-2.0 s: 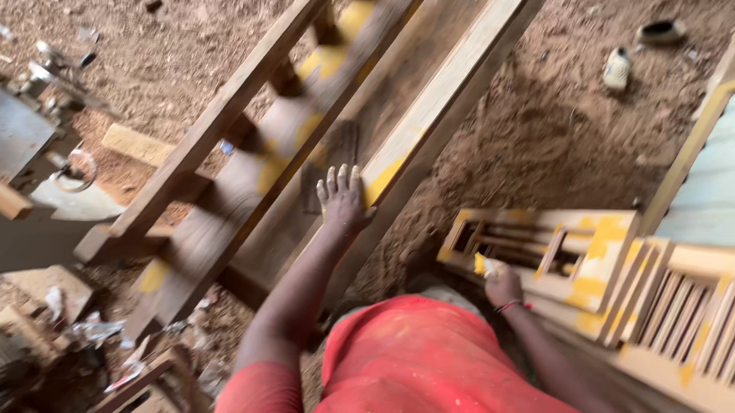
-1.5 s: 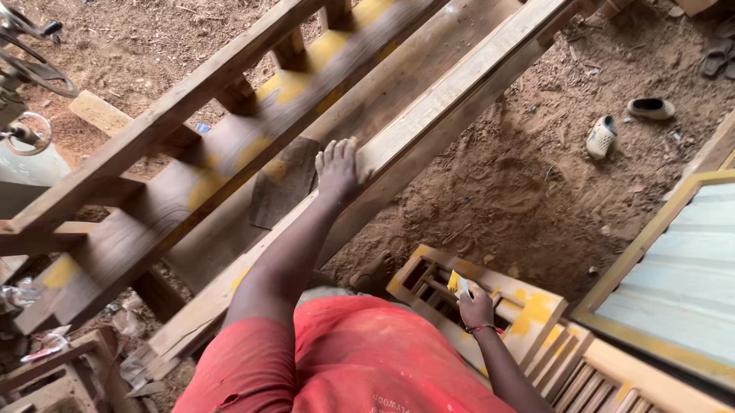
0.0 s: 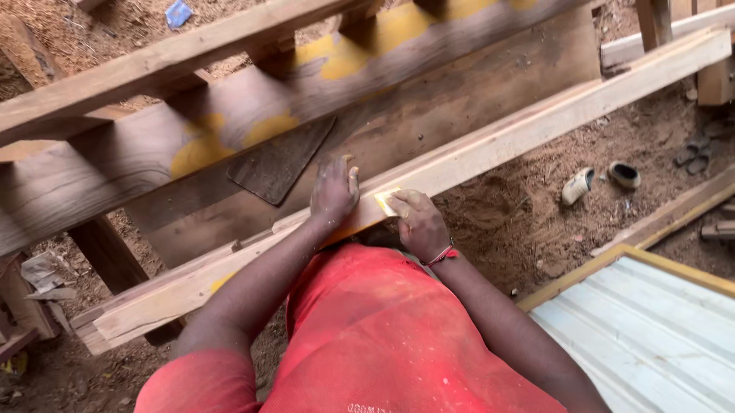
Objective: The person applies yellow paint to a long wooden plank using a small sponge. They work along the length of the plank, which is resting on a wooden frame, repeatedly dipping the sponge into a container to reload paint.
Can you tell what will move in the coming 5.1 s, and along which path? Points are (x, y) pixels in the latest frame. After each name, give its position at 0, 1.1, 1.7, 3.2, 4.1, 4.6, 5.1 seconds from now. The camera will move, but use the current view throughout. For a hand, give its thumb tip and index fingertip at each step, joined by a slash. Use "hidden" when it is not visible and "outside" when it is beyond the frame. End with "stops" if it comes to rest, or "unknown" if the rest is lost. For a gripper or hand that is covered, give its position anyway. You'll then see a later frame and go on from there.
small flat scraper with yellow paste: (388, 202) (407, 196) (433, 177) (500, 180) (534, 162) (540, 140) (558, 136)
left hand: (354, 171)/(348, 159) (359, 174)/(354, 163) (363, 174)/(357, 164) (432, 164)/(432, 160) (469, 152)/(460, 150) (481, 138)/(475, 145) (483, 135)/(475, 137)
right hand: (402, 217)/(390, 200) (422, 201)/(407, 194) (452, 186)/(438, 177) (513, 172)/(500, 175) (544, 161)/(535, 156) (559, 156)/(546, 142) (560, 151)/(555, 142)

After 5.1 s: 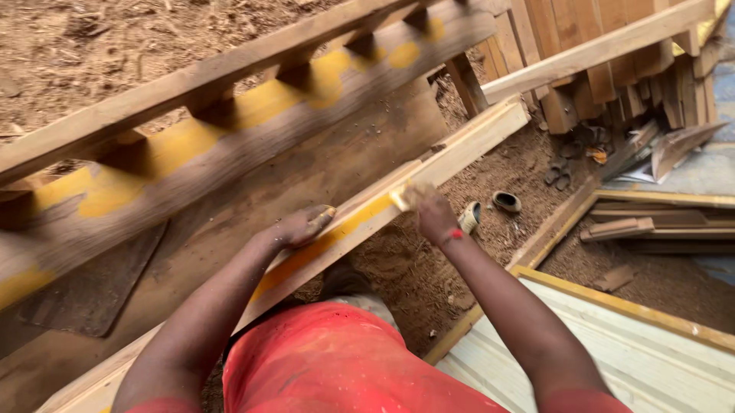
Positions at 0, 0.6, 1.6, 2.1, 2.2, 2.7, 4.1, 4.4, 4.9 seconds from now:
small flat scraper with yellow paste: (403, 197) (407, 187) (426, 181) (407, 196) (404, 197) (408, 192) (425, 196) (462, 165) (443, 178)
left hand: (331, 212)/(331, 209) (333, 218)/(333, 212) (348, 205)/(342, 204) (349, 195)/(348, 198) (349, 195)/(348, 196) (352, 198)/(353, 199) (347, 203)/(351, 205) (357, 206)/(360, 208) (354, 208)/(352, 205)
right hand: (408, 211)/(403, 203) (414, 191)/(406, 188) (433, 194)/(431, 175) (420, 202)/(406, 193) (416, 204)/(403, 193) (423, 205)/(410, 191) (439, 198)/(427, 195) (469, 177)/(468, 176) (451, 190)/(450, 187)

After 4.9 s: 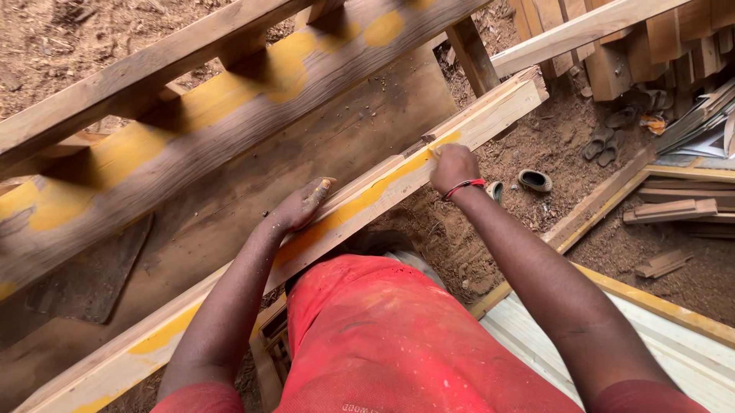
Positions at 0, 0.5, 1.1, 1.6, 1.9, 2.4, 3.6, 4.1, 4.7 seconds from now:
small flat scraper with yellow paste: (433, 151) (342, 164) (258, 195) (242, 207) (232, 218) (179, 228) (59, 293) (188, 303) (326, 290)
left hand: (326, 185)/(332, 182) (249, 214)/(257, 204) (121, 243)/(135, 234) (93, 243)/(108, 234) (81, 240)/(97, 232) (11, 266)/(39, 250) outside (42, 331)/(40, 304) (191, 268)/(183, 251)
right hand: (441, 165)/(441, 161) (352, 175)/(352, 170) (265, 205)/(269, 202) (252, 224)/(255, 219) (240, 231)/(245, 227) (192, 245)/(199, 239) (68, 302)/(78, 298) (190, 317)/(191, 293) (327, 301)/(326, 283)

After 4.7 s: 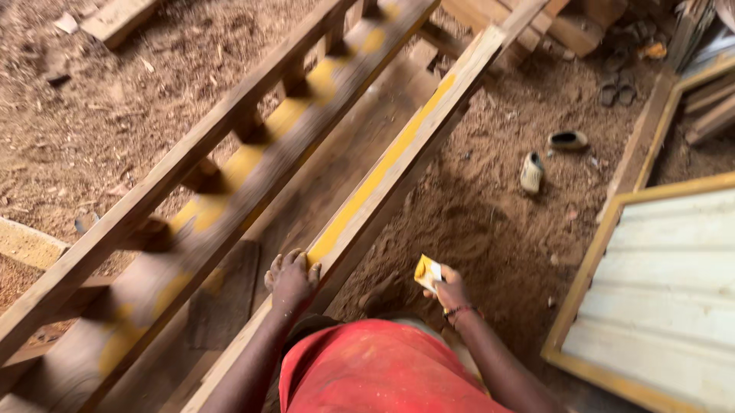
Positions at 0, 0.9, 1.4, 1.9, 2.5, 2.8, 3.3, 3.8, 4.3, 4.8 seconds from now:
small flat scraper with yellow paste: (428, 273) (506, 250) (504, 170) (502, 98) (492, 55) (493, 50) (478, 51) (461, 97) (499, 110) (469, 113)
left hand: (318, 268)/(306, 259) (410, 154)/(387, 141) (418, 129)/(404, 110) (444, 85)/(434, 72) (475, 55)/(486, 18) (477, 65)/(491, 34) (457, 109)/(451, 87) (426, 108)/(421, 87) (407, 105)/(399, 88) (388, 127)/(376, 117)
right hand: (433, 282)/(426, 267) (506, 250)/(501, 241) (508, 172)/(501, 161) (509, 101)/(500, 96) (503, 50)/(489, 57) (504, 47)/(486, 52) (486, 56)/(475, 51) (470, 108)/(462, 100) (504, 107)/(497, 105) (413, 149)/(411, 151)

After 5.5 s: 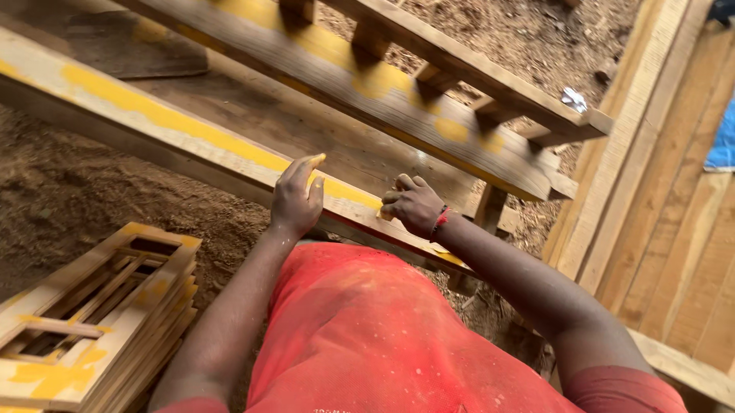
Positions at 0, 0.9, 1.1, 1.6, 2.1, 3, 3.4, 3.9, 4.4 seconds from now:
small flat scraper with yellow paste: (385, 212) (538, 288) (535, 295) (491, 294) (508, 293) (444, 276) (459, 297) (478, 302) (505, 293)
left hand: (320, 178)/(322, 157) (429, 264)/(425, 256) (435, 282)/(436, 276) (438, 285)/(441, 285) (445, 292)/(442, 289) (424, 216)/(421, 204) (444, 236)/(443, 224) (469, 247)/(469, 237) (442, 224)/(443, 217)
right hand: (396, 214)/(389, 219) (535, 305)/(537, 295) (529, 307)/(531, 305) (503, 308)/(496, 295) (513, 315)/(509, 296) (443, 295)/(444, 281) (465, 307)/(463, 297) (487, 305)/(485, 304) (511, 300)/(507, 295)

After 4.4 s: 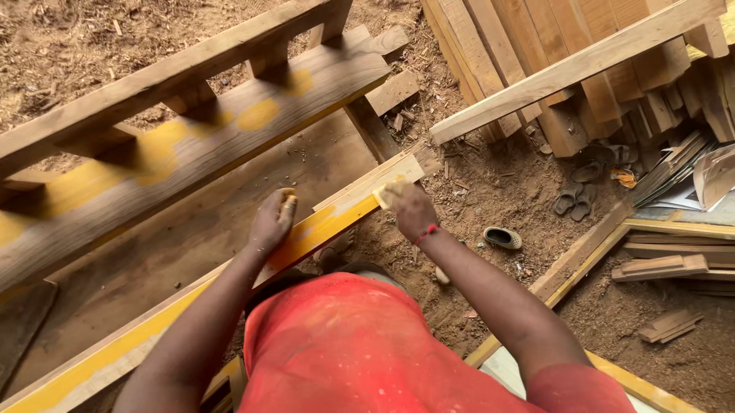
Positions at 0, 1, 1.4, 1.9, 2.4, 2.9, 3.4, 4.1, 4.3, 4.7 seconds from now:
small flat scraper with yellow paste: (385, 195) (407, 209) (399, 220) (418, 172) (419, 172) (386, 198) (321, 229) (290, 258) (305, 235) (365, 194)
left hand: (294, 200)/(292, 192) (281, 204)/(282, 193) (290, 204)/(291, 188) (297, 221)/(297, 201) (301, 223)/(299, 201) (303, 221)/(304, 202) (280, 208)/(284, 195) (239, 188)/(242, 178) (245, 199)/(244, 187) (264, 206)/(264, 193)
right hand: (391, 195)/(389, 194) (420, 204)/(404, 202) (398, 230)/(392, 222) (429, 177)/(416, 176) (430, 182)/(422, 176) (394, 210)/(394, 203) (332, 240)/(331, 237) (294, 263)/(297, 260) (309, 247)/(305, 239) (376, 183)/(362, 184)

